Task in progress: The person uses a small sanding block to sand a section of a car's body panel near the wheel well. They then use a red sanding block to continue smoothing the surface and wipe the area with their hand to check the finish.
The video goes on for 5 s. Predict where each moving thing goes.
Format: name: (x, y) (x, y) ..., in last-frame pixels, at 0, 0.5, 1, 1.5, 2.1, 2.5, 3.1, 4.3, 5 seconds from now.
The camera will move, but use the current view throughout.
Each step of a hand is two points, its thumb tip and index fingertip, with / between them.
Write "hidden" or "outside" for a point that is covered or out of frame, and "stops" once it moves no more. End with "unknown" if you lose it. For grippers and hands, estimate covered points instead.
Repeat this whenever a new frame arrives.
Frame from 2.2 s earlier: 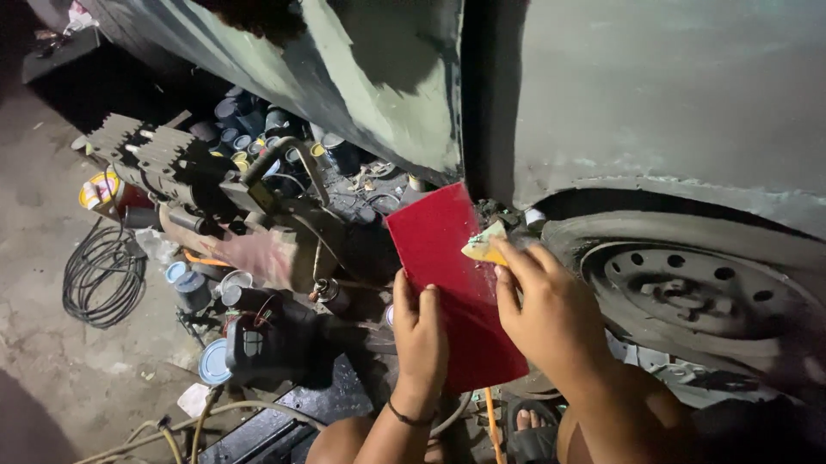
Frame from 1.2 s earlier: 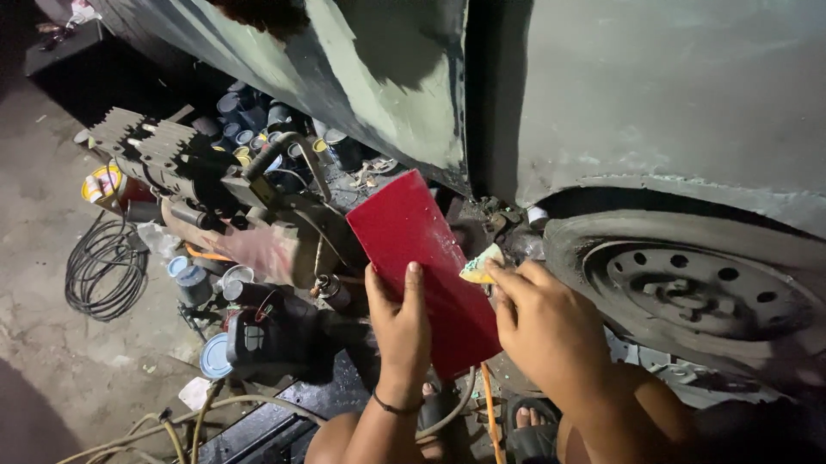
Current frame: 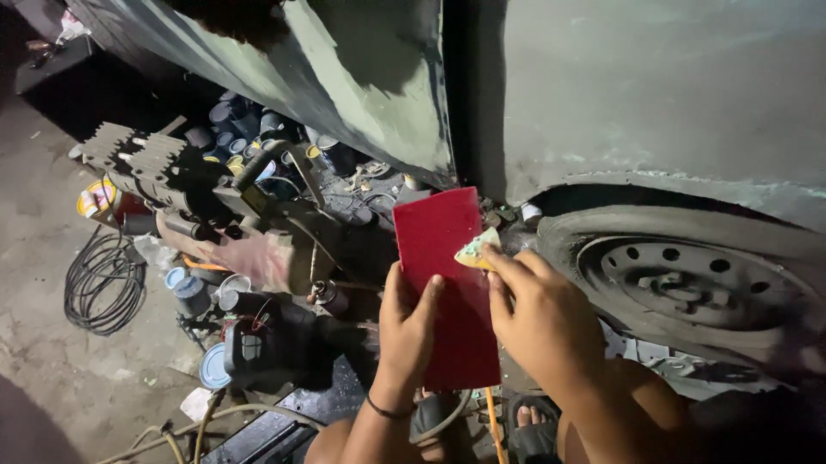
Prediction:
red rectangular plastic board: (448, 289) (453, 294) (418, 278) (434, 281) (432, 282) (417, 273) (412, 274) (400, 271) (407, 267)
small putty knife with yellow handle: (483, 255) (493, 244) (474, 277) (482, 268) (479, 248) (480, 237) (466, 248) (451, 260) (473, 261)
left hand: (437, 277)/(433, 263) (442, 281)/(438, 266) (400, 273)/(389, 255) (418, 274)/(409, 259) (413, 272)/(405, 253) (398, 272)/(385, 253) (392, 275)/(381, 256) (385, 284)/(371, 269) (392, 277)/(379, 259)
right hand: (494, 280)/(484, 246) (504, 271)/(497, 234) (489, 297)/(473, 271) (494, 290)/(483, 261) (486, 270)/(501, 222) (493, 260)/(496, 239) (482, 269)/(481, 245) (483, 285)/(461, 265) (485, 274)/(492, 250)

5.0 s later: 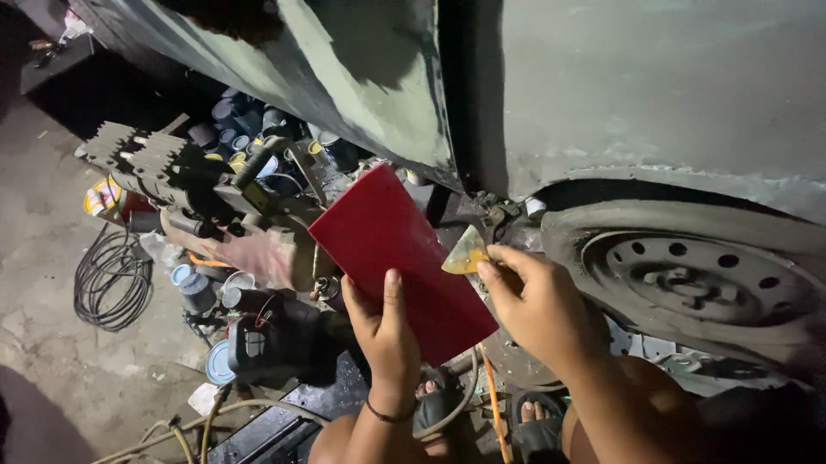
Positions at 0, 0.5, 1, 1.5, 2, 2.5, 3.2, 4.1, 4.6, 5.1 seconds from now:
red rectangular plastic board: (404, 264) (440, 273) (436, 263) (426, 267) (462, 282) (449, 285) (476, 269) (503, 250) stops
small putty knife with yellow handle: (471, 258) (504, 225) (542, 225) (503, 229) (522, 245) (535, 223) outside outside outside outside
left hand: (389, 275)/(376, 257) (427, 270)/(420, 258) (420, 254)/(413, 242) (408, 258)/(401, 245) (444, 267)/(439, 253) (432, 269)/(427, 254) (461, 254)/(457, 245) (490, 235)/(487, 229) (494, 229)/(492, 217) (491, 233)/(489, 230)
right hand: (483, 271)/(490, 247) (516, 241)/(508, 243) (504, 245)/(537, 258) (499, 240)/(516, 253) (495, 252)/(527, 277) (524, 242)/(529, 249) outside outside outside outside

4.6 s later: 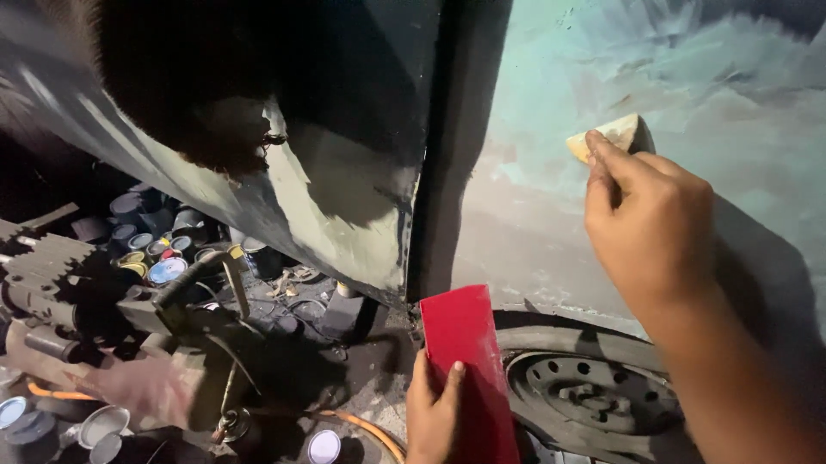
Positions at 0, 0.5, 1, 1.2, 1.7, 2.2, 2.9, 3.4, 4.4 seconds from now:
red rectangular plastic board: (470, 380) (465, 381) (468, 381) (466, 381) (467, 380) (469, 379) (459, 370) (456, 373) (381, 410)
small putty knife with yellow handle: (604, 143) (600, 140) (598, 137) (597, 136) (597, 132) (594, 129) (581, 184) (544, 333) (449, 384)
left hand: (457, 361)/(450, 347) (454, 365)/(449, 360) (456, 365)/(450, 356) (454, 363)/(450, 354) (457, 363)/(451, 354) (459, 362)/(453, 348) (442, 353)/(434, 336) (430, 366)/(417, 349) (366, 416)/(353, 394)
right hand: (606, 162)/(594, 134) (605, 164)/(591, 129) (603, 157)/(589, 128) (602, 154)/(589, 127) (600, 151)/(588, 120) (600, 150)/(585, 118) (585, 202)/(582, 169) (553, 348)/(545, 336) (460, 397)/(454, 379)

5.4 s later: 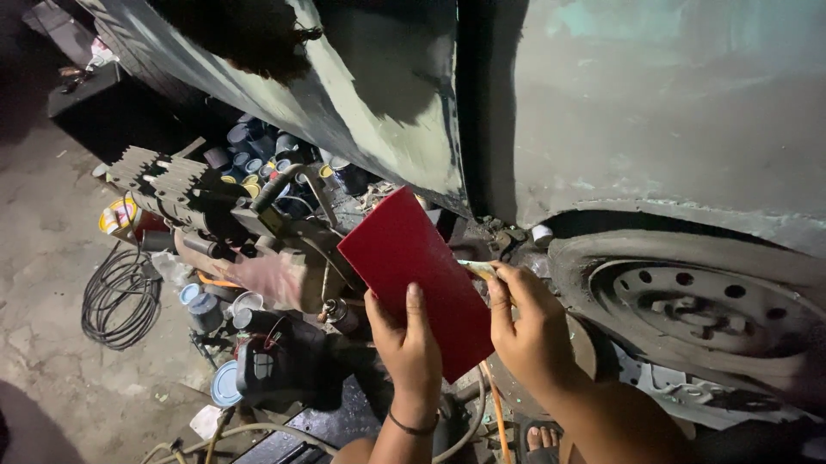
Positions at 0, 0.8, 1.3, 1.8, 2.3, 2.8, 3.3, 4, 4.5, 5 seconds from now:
red rectangular plastic board: (423, 284) (447, 278) (435, 295) (449, 302) (441, 302) (441, 301) (442, 296) (452, 296) stops
small putty knife with yellow handle: (485, 272) (492, 265) (475, 280) (527, 279) (530, 276) (524, 279) (606, 222) outside outside outside
left hand: (411, 288)/(396, 266) (430, 275)/(425, 266) (416, 288)/(406, 269) (429, 293)/(421, 275) (423, 291)/(417, 278) (421, 289)/(414, 278) (419, 281)/(413, 268) (429, 279)/(424, 261) (429, 281)/(424, 265) (432, 281)/(429, 266)
right hand: (494, 285)/(491, 268) (509, 281)/(500, 259) (496, 296)/(483, 274) (486, 284)/(483, 273) (491, 274)/(489, 274) (492, 279)/(485, 267) (585, 235)/(604, 210) outside outside outside

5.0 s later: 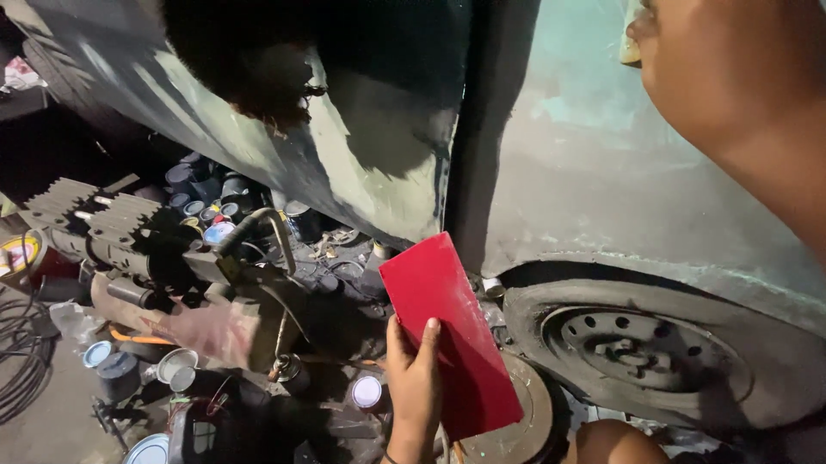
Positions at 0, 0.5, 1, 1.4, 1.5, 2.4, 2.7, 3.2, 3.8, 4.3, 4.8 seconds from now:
red rectangular plastic board: (449, 335) (447, 337) (429, 329) (429, 335) (430, 336) (488, 425) (483, 413) (490, 396) (504, 413) (520, 352) (508, 335)
small putty knife with yellow handle: (634, 36) (604, 36) (540, 270) (508, 305) (504, 302) (580, 406) (609, 430) (671, 436) (614, 383) (588, 359) (588, 334)
left hand: (429, 322)/(422, 307) (424, 323)/(418, 308) (405, 314)/(395, 299) (406, 319)/(396, 305) (410, 320)/(402, 308) (470, 404)/(461, 393) (465, 395)/(455, 384) (478, 385)/(448, 364) (495, 403)/(469, 383) (511, 341)/(493, 318) (501, 334)/(477, 315)
right hand: (652, 26)/(672, 29) (635, 36)/(627, 47) (511, 267)/(536, 252) (495, 317)/(504, 300) (494, 317)/(506, 297) (563, 391)/(587, 394) outside/(615, 432) (649, 451)/(676, 429) (615, 375)/(622, 370) (572, 351)/(587, 345) (572, 345)/(574, 325)

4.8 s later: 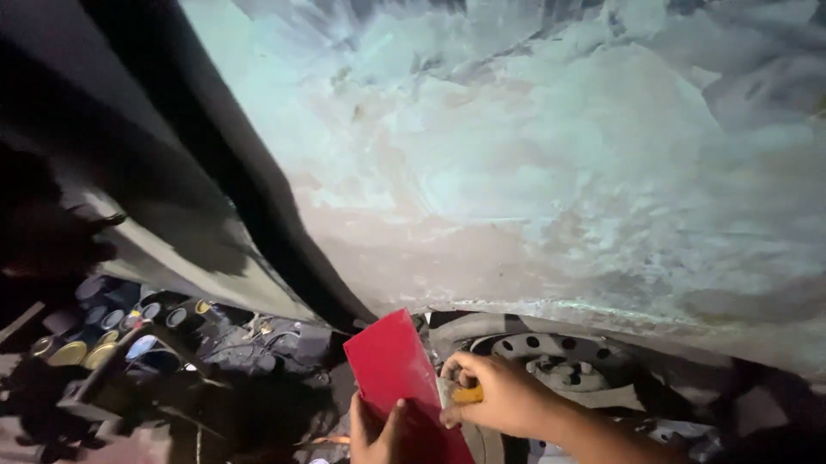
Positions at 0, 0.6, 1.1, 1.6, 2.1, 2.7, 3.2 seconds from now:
small putty knife with yellow handle: (460, 393) (571, 279) (594, 205) (597, 223) (581, 191) (426, 355) (425, 363)
left hand: (400, 401)/(378, 384) (402, 397)/(371, 377) (398, 396)/(377, 380) (398, 396)/(381, 383) (400, 401)/(382, 385) (389, 403)/(362, 385) (385, 404)/(326, 378)
right hand: (444, 411)/(447, 385) (575, 297)/(588, 254) (602, 230)/(635, 186) (594, 240)/(635, 214) (583, 223)/(631, 188) (405, 366)/(441, 374) (410, 380)/(429, 366)

